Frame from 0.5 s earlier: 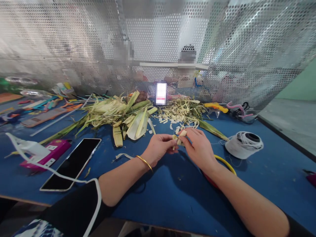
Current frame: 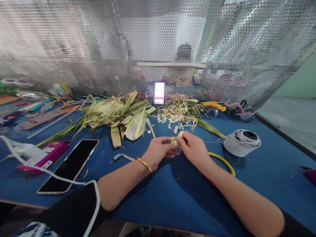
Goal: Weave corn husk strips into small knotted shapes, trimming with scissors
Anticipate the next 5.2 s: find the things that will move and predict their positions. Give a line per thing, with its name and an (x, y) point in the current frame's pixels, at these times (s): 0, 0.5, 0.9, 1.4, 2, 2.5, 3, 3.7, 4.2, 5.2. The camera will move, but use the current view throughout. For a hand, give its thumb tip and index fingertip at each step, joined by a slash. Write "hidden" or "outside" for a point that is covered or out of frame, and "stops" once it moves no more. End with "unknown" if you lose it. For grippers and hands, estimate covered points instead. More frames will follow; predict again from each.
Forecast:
knotted corn husk piece: (176, 139) (172, 137) (173, 138) (174, 140) (177, 148) (182, 152) (181, 154) (175, 143) (173, 140) (172, 136)
left hand: (182, 144)/(180, 142) (173, 137)/(173, 137) (179, 141)/(177, 140) (176, 143)/(177, 142) (179, 151)/(182, 154) (190, 153)/(185, 158) (185, 157)/(185, 161) (180, 149)/(180, 151) (178, 144)/(177, 148) (179, 139)/(176, 142)
right hand: (178, 138)/(181, 145) (177, 137)/(176, 136) (178, 136)/(178, 138) (179, 141)/(180, 145) (176, 140)/(178, 143) (178, 136)/(180, 141) (179, 136)/(182, 141) (178, 138)/(183, 145) (181, 135)/(178, 134) (176, 143)/(172, 147)

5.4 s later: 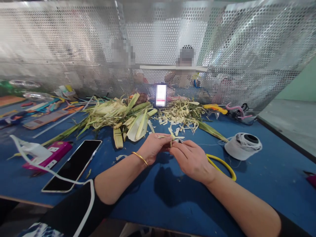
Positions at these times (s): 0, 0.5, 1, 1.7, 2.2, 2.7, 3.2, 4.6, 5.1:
knotted corn husk piece: (173, 138) (174, 137) (173, 138) (178, 156) (175, 144) (178, 148) (173, 135) (172, 140) (173, 140)
left hand: (177, 137)/(175, 141) (176, 136)/(174, 139) (177, 138)/(176, 140) (185, 157)/(182, 162) (178, 138)/(180, 147) (182, 151)/(181, 155) (180, 139)/(177, 135) (178, 140)/(175, 138) (176, 142)/(175, 139)
right hand: (174, 151)/(170, 155) (177, 140)/(178, 147) (175, 146)/(177, 154) (176, 142)/(179, 146) (182, 131)/(182, 138) (179, 137)/(181, 143) (171, 145)/(171, 151) (175, 144)/(178, 153) (174, 146)/(177, 154)

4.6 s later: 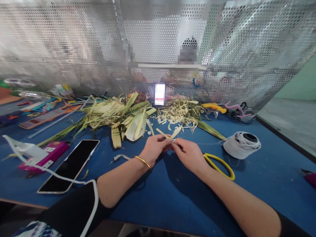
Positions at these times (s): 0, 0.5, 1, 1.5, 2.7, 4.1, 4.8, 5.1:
knotted corn husk piece: (171, 139) (171, 140) (177, 154) (178, 153) (172, 138) (172, 148) (169, 145) (170, 149)
wide pale corn husk strip: (151, 128) (151, 128) (151, 128) (151, 128) (151, 128) (151, 128) (151, 126) (156, 116)
left hand: (176, 140)/(174, 137) (175, 141)/(174, 138) (185, 151)/(180, 158) (186, 152)/(181, 160) (172, 132)/(175, 137) (179, 140)/(181, 148) (154, 139)/(151, 142) (157, 129)/(157, 132)
right hand: (173, 144)/(176, 153) (173, 146)/(175, 153) (174, 141)/(180, 145) (179, 135)/(180, 140) (173, 141)/(173, 149) (174, 146)/(176, 154) (175, 147)/(175, 153) (179, 138)/(179, 133)

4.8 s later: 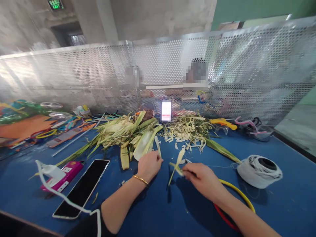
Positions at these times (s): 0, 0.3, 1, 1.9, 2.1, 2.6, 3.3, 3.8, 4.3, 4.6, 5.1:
wide pale corn husk strip: (158, 146) (162, 137) (173, 156) (172, 148) (172, 148) (172, 148) (172, 148) (172, 148) (172, 148) (165, 146) (157, 157)
long thin corn husk strip: hidden hidden hidden hidden (195, 103) (167, 133) (169, 158) (169, 156) (186, 142) (195, 135) (195, 135)
left hand: (161, 160)/(158, 164) (163, 152)/(163, 156) (160, 146)/(157, 149) (161, 151)/(165, 153) (162, 152)/(165, 154) (159, 146)/(160, 145) (168, 152)/(168, 160) (175, 161)/(174, 165) (165, 158)/(166, 157) (164, 157)/(165, 158) (155, 144)/(158, 148)
right hand: (183, 171)/(182, 178) (187, 162)/(185, 156) (186, 163)/(184, 170) (194, 111)/(195, 109) (196, 110)/(197, 109) (169, 137)/(172, 137) (169, 170)/(168, 173) (176, 165)/(178, 171) (179, 147)/(180, 147) (170, 149)/(174, 149) (160, 159)/(166, 162)

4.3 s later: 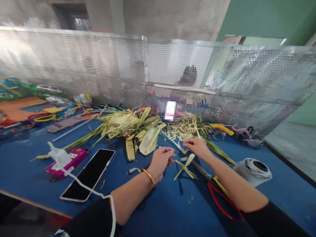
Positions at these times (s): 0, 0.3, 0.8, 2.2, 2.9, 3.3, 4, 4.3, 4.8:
red and yellow handled scissors: (211, 181) (211, 181) (211, 181) (211, 181) (211, 181) (211, 181) (211, 181) (211, 179) (213, 153)
wide pale corn husk strip: (175, 144) (171, 142) (172, 150) (177, 151) (192, 160) (193, 162) (183, 151) (178, 146) (181, 143)
long thin corn husk strip: (191, 141) (199, 135) stops
left hand: (173, 152)/(174, 152) (172, 152)/(173, 153) (170, 138)/(171, 142) (180, 149)/(176, 153) (190, 162)/(187, 168) (191, 163)/(186, 168) (179, 154)/(178, 158) (176, 151)/(175, 154) (183, 140)/(181, 144)
right hand: (184, 145)/(185, 145) (174, 146)/(178, 146) (173, 152)/(177, 155) (178, 167)/(177, 170) (189, 156)/(191, 162) (191, 155)/(193, 162) (215, 172)/(214, 170) (225, 194)/(213, 175) (214, 159)/(205, 150)

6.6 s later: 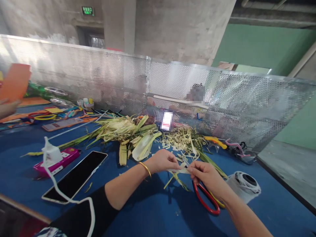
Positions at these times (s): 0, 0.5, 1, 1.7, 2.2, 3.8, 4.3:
wide pale corn husk strip: (181, 170) (183, 150) (175, 151) (182, 151) (185, 153) (187, 156) (186, 156)
left hand: (182, 169)/(177, 170) (177, 144)/(174, 153) (183, 158)/(179, 165) (188, 164)/(184, 167) (188, 165)/(187, 170) (188, 168)/(186, 172) (188, 168)/(185, 172)
right hand: (186, 169)/(190, 175) (194, 160)/(194, 165) (193, 166)/(188, 161) (187, 168)/(188, 173) (189, 167)/(190, 172) unknown

